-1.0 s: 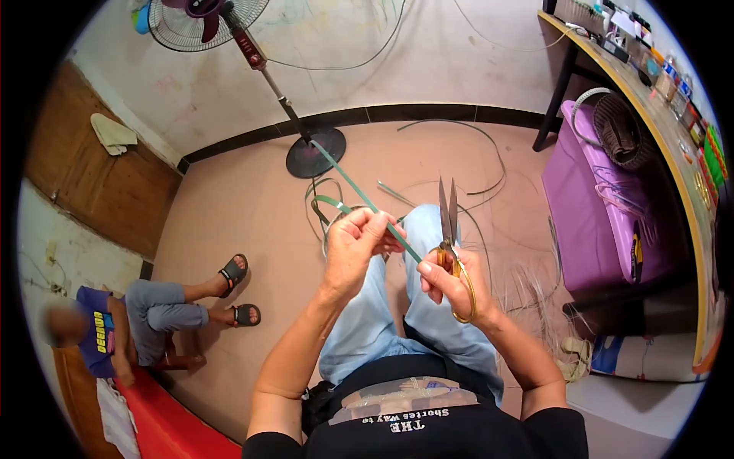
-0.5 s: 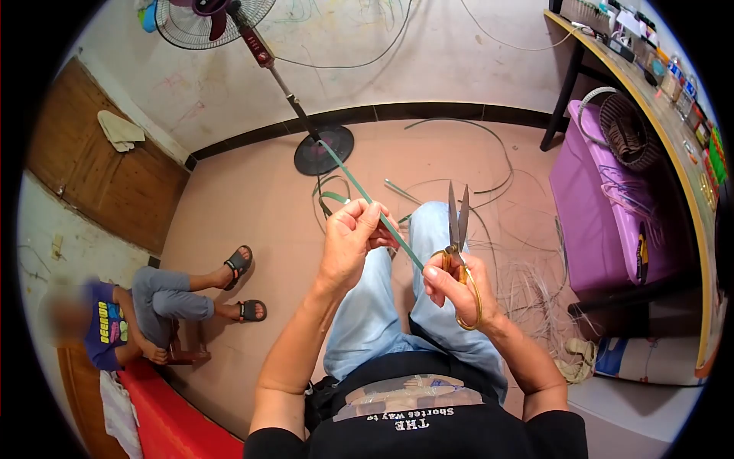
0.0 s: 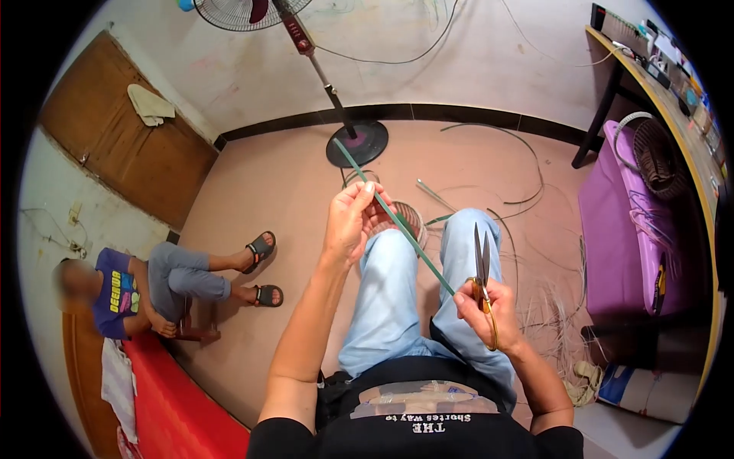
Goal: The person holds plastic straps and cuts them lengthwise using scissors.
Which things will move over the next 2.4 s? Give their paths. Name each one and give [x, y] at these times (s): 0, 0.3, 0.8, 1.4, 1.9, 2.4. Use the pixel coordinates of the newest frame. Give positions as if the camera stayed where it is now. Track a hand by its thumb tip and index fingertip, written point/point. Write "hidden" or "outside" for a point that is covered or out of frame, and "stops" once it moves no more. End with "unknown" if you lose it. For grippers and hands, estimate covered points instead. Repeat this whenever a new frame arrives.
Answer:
gold-handled scissors: [483, 285] [480, 279] [468, 291] [470, 315] [469, 290] [481, 283]
long green plastic strap: [376, 195] [393, 204] [386, 217] [391, 223] [405, 237] [414, 242]
left hand: [369, 183]/[380, 190] [403, 212]/[408, 220] [410, 242]/[413, 256] [408, 239]/[413, 254] [433, 243]/[442, 248] [450, 247]/[457, 249]
right hand: [458, 299]/[461, 302] [455, 292]/[459, 295] [454, 300]/[459, 319] [461, 326]/[471, 344] [468, 294]/[450, 317] [482, 283]/[464, 310]

